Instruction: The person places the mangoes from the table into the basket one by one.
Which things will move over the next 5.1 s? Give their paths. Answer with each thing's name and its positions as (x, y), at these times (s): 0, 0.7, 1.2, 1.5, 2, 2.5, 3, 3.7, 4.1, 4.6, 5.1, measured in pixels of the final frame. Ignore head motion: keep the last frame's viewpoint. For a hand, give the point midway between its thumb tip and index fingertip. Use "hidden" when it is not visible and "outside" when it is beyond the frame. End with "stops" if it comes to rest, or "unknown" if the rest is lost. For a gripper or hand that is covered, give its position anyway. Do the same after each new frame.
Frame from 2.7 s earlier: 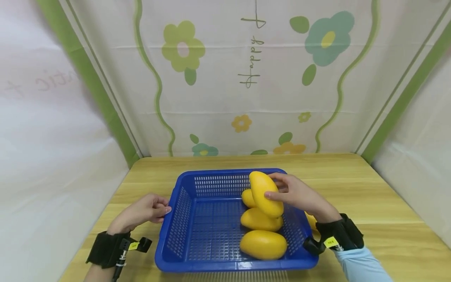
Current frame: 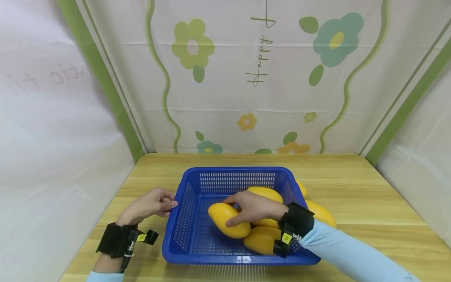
yellow mango: (228, 220) (223, 230) (221, 235) (221, 236) (222, 240) stops
right hand: (223, 218) (218, 226) (215, 232) (215, 233) (215, 237) (217, 235) (230, 220) (287, 180) (300, 172) (304, 171) (311, 175)

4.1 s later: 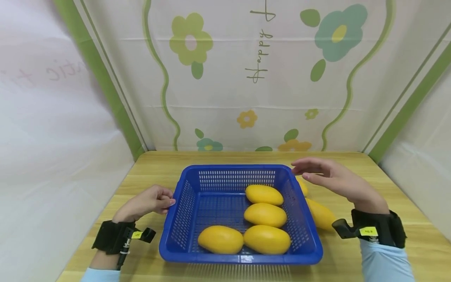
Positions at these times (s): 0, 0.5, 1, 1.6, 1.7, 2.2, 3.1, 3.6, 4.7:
yellow mango: (320, 215) (320, 215) (320, 215) (320, 215) (320, 215) (320, 215) (321, 218) (323, 222) (321, 204)
right hand: (300, 171) (304, 170) (312, 173) (310, 184) (310, 187) (309, 201) (311, 210) (311, 215) (319, 199)

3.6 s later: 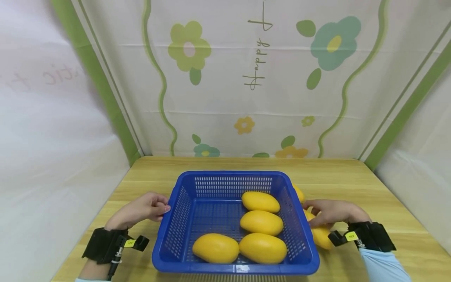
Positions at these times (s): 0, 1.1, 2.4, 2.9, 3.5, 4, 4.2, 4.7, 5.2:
yellow mango: (319, 230) (317, 212) (318, 198) (318, 195) (317, 191) (311, 188) (308, 189) (305, 188) (300, 189)
right hand: (307, 222) (316, 206) (320, 189) (320, 184) (319, 180) (312, 177) (309, 177) (306, 177) (302, 177)

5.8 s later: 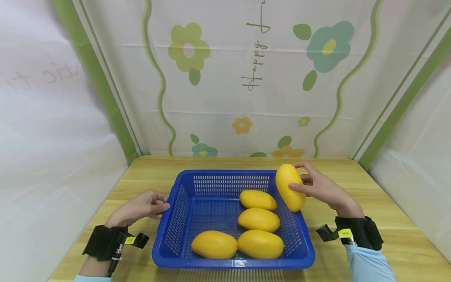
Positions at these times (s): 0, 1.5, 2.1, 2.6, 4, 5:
yellow mango: (290, 187) (281, 190) (276, 192) (273, 192) (266, 191) (260, 192)
right hand: (292, 178) (282, 181) (277, 182) (273, 183) (267, 182) (260, 183)

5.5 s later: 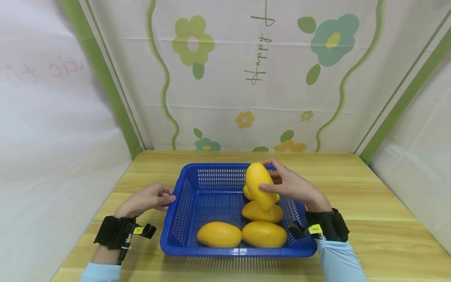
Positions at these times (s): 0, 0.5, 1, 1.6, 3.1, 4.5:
yellow mango: (261, 186) (254, 191) (249, 194) (239, 196) (222, 207) (224, 210)
right hand: (260, 178) (253, 183) (245, 186) (233, 189) (213, 204) (215, 207)

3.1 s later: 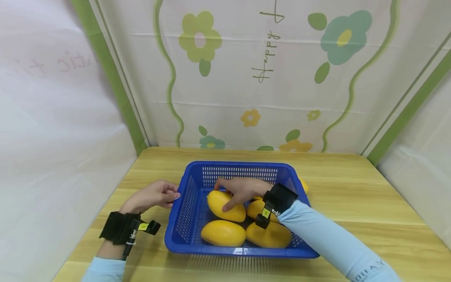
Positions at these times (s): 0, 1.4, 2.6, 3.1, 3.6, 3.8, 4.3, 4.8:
right hand: (218, 203) (220, 206) (252, 171) (265, 165) (272, 162) (277, 161) (287, 159) (298, 162)

